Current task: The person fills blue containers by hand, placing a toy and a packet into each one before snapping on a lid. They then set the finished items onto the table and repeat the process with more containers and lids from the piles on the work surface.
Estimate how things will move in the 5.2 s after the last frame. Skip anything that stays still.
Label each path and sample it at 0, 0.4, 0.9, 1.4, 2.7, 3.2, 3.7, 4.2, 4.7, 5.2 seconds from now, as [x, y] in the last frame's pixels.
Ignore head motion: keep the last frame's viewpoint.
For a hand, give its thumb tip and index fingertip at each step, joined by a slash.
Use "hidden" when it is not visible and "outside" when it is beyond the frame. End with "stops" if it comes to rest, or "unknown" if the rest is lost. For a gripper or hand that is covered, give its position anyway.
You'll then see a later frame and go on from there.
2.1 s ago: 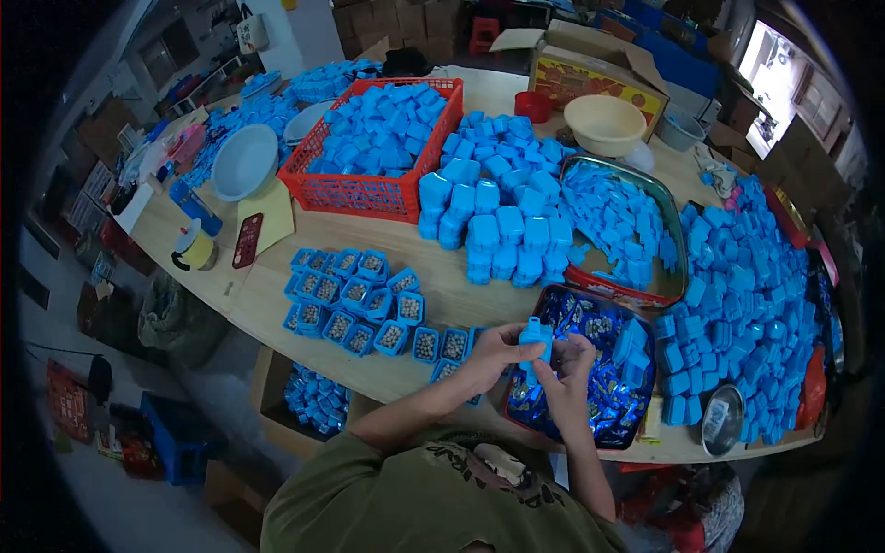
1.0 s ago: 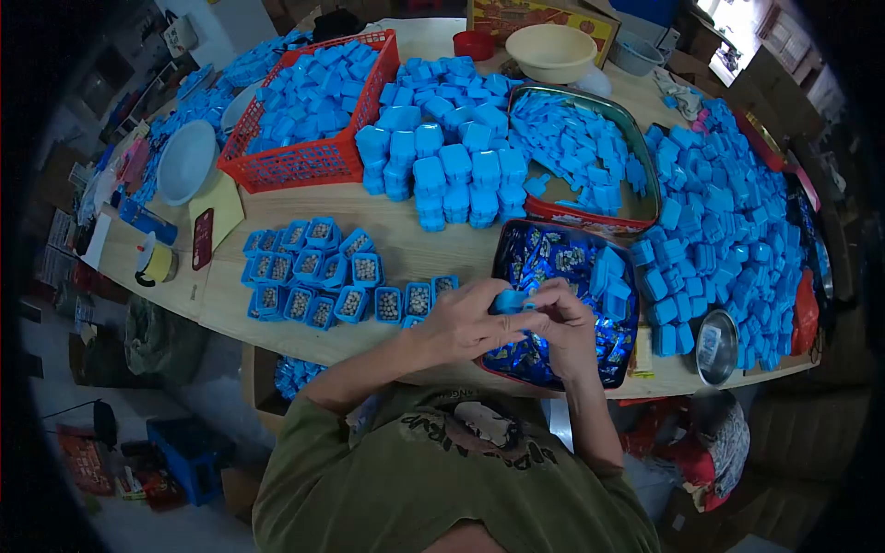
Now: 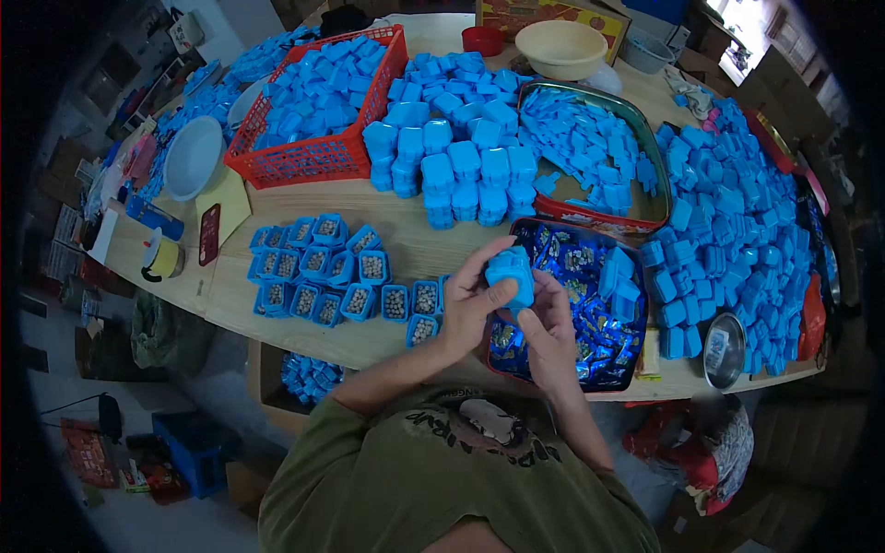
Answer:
blue plastic container with lid: [509, 276] [511, 315] [514, 306] [523, 325] [512, 327] [506, 328] [395, 224] [412, 220] stops
bunch of flat blue lids: hidden hidden hidden hidden hidden hidden hidden [564, 127] [558, 129] [536, 165]
left hand: [524, 296]/[521, 253] [521, 334]/[531, 280] [531, 330]/[535, 264] [526, 353]/[551, 342] [518, 363]/[541, 347] [509, 364]/[530, 343] [406, 213]/[397, 196] [419, 209]/[405, 198] [418, 207]/[404, 195] [376, 288]/[376, 238]
right hand: [522, 312]/[533, 274] [526, 333]/[529, 298] [538, 311]/[555, 303] [542, 342]/[551, 305] [530, 346]/[527, 307] [522, 346]/[515, 311] [568, 210]/[587, 182] [555, 157]/[550, 118] [571, 140]/[564, 118] [586, 215]/[590, 176]

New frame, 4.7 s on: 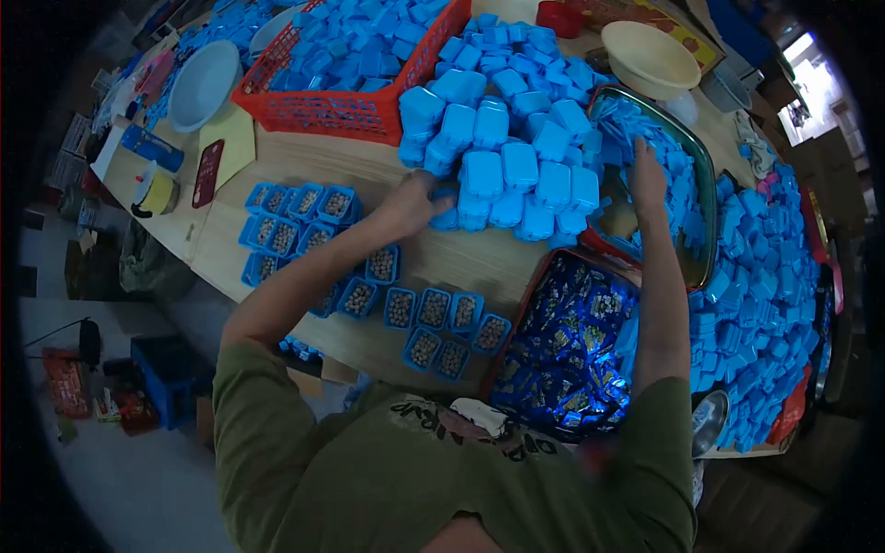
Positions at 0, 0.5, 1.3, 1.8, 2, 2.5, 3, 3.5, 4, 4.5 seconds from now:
bunch of flat blue lids: [629, 155] [614, 218] [574, 311] stops
blue container of beads: [382, 263] [382, 263] [384, 263] [497, 343] [529, 364] [535, 372] [530, 382] [535, 382] [536, 382] [529, 372]
small blue insert tray: hidden hidden [639, 342] [633, 351] [571, 378] [547, 375] [541, 386] [546, 384] [545, 384] [531, 370]
left hand: [449, 202]/[435, 181] [383, 295]/[394, 238] [385, 291]/[397, 245] [502, 374]/[508, 305] [525, 390]/[550, 331] [533, 399]/[558, 335] [533, 405]/[564, 345] [532, 407]/[568, 345] [533, 406]/[566, 355] [526, 398]/[541, 347]
right hand: [635, 166]/[635, 140] [637, 277]/[658, 242] [636, 350]/[651, 351] [626, 368]/[636, 369] [559, 406]/[571, 404] [531, 401]/[542, 397] [524, 410]/[537, 407] [529, 409]/[542, 408] [526, 408]/[545, 406] [593, 399]/[610, 390]

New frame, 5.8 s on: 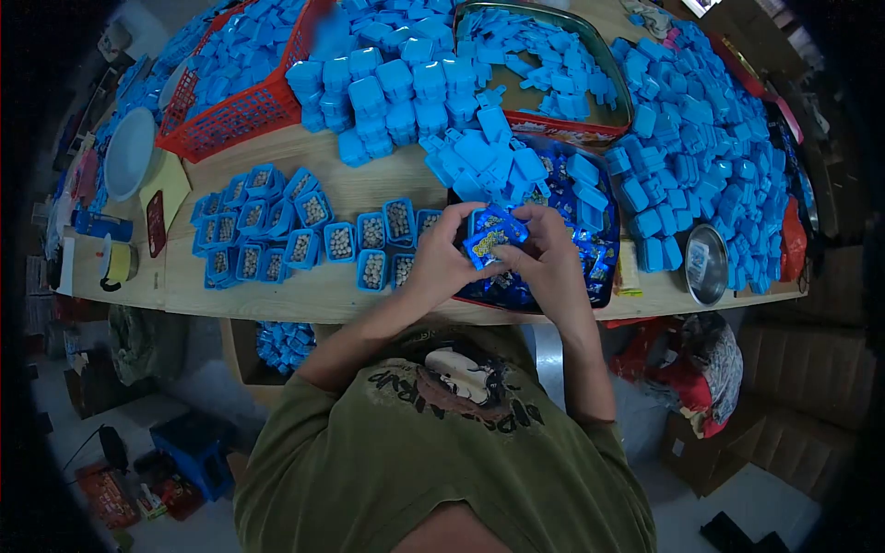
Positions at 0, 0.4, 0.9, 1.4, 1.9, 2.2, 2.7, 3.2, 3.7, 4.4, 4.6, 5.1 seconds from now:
blue container of beads: [487, 235] [488, 239] [488, 236] [486, 237] [483, 230] [484, 231] [485, 238] [488, 241] [481, 237] [452, 234] [461, 238] [469, 241]
dark blue foil packet: [495, 238] [496, 232] [496, 232] [492, 220] [496, 215] [488, 216] [484, 236] [487, 239] [480, 237] [452, 234] [463, 238] hidden
blue lid with tabs: hidden hidden hidden hidden hidden hidden hidden hidden hidden [508, 195] [490, 230] [476, 239]
left hand: [503, 267]/[482, 206] [501, 270]/[482, 208] [500, 269]/[480, 207] [501, 266]/[476, 205] [505, 257]/[475, 204] [505, 257]/[473, 204] [499, 270]/[481, 207] [502, 269]/[483, 211] [494, 272]/[481, 208] [460, 267]/[449, 207] [470, 273]/[460, 208] [473, 273]/[463, 207]
right hand: [500, 247]/[516, 215] [516, 226]/[522, 224] [510, 220]/[521, 210] [508, 218]/[504, 208] [522, 214]/[530, 215] [509, 213]/[520, 214] [496, 217]/[507, 213] [491, 225]/[508, 207] [483, 221]/[501, 201] [505, 170]/[513, 169] [498, 171]/[492, 189] [468, 195]/[470, 206]

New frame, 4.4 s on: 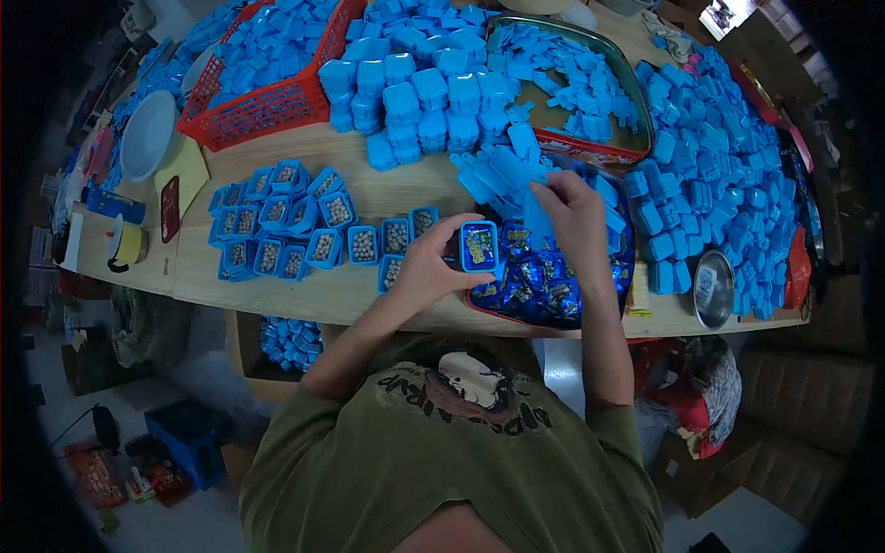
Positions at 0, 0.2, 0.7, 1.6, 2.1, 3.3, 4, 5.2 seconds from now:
blue container of beads: [478, 246] [487, 250] [494, 254] [496, 255] [502, 251] [501, 238] [507, 242] [501, 253]
blue lid with tabs: [536, 213] [520, 246] [503, 253] [502, 254] [506, 248] [508, 237] [512, 241] [505, 252]
left hand: [484, 279]/[477, 220] [493, 285]/[488, 221] [497, 286]/[491, 221] [496, 283]/[500, 221] [493, 272]/[499, 217] [517, 228]/[508, 201] [512, 225]/[511, 201] [476, 223]/[512, 229]
right hand: [536, 189]/[542, 187] [532, 190]/[523, 206] [499, 210]/[499, 220] [503, 214]/[513, 207] [503, 246]/[499, 229] [486, 254]/[513, 230] [490, 254]/[520, 230] [513, 229]/[517, 222]

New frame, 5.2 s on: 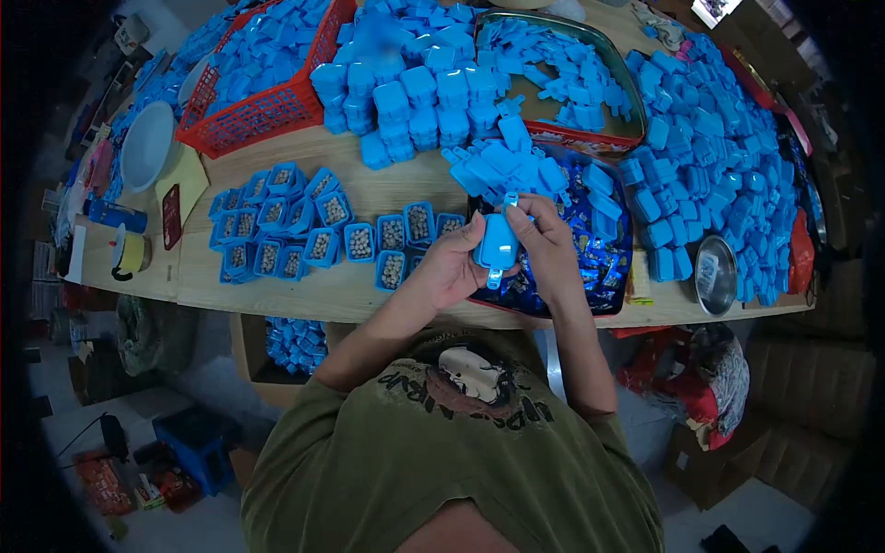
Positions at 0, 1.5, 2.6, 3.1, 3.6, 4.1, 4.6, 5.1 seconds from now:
blue container of beads: [494, 243] [495, 226] [484, 225] [491, 243] [492, 271] [491, 253] [475, 266] [489, 251]
blue lid with tabs: [498, 242] [495, 223] [483, 217] [488, 238] [490, 268] [489, 250] [471, 259] [483, 244]
left hand: [467, 214]/[504, 219] [493, 216]/[501, 192] [496, 244]/[485, 199] [499, 275]/[518, 243] [495, 300]/[521, 295] [500, 279]/[511, 231] [483, 288]/[495, 222] [497, 282]/[521, 239]
right hand: [504, 218]/[508, 212] [504, 242]/[505, 218] [517, 243]/[535, 205] [509, 260]/[520, 249] [502, 289]/[493, 252] [504, 264]/[504, 232] [493, 283]/[488, 243] [514, 263]/[528, 255]

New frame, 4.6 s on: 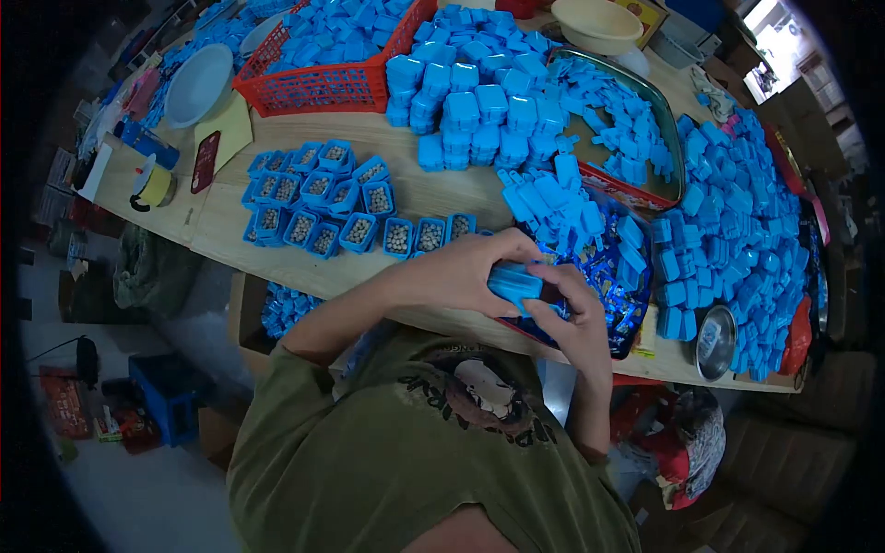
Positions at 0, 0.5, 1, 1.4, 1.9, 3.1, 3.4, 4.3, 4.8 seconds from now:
blue container of beads: [514, 286] [532, 276] [529, 304] [517, 310] [413, 152] [400, 138] stops
blue lid with tabs: [517, 279] [532, 268] [530, 301] [518, 307] [413, 146] [400, 133] stops
blue container of beads: [371, 171] [371, 171] [371, 171] [371, 171] hidden hidden [421, 171] [544, 259] [547, 260]
small blue insert tray: hidden hidden hidden hidden hidden hidden [632, 278] [562, 260] [560, 260]
left hand: [523, 308]/[545, 251] [535, 306]/[568, 272] [524, 330]/[562, 341] [515, 337]/[535, 335] [423, 147]/[420, 123] [391, 170]/[377, 144] [443, 181]/[432, 172] [533, 239]/[552, 244] [541, 247]/[559, 241]
right hand: [529, 306]/[533, 268] [554, 292]/[568, 287] [540, 327]/[527, 282] [526, 330]/[528, 286] [548, 281]/[547, 250] [591, 271]/[595, 261] [627, 280]/[642, 273] [547, 291]/[558, 285] [544, 292]/[556, 288]

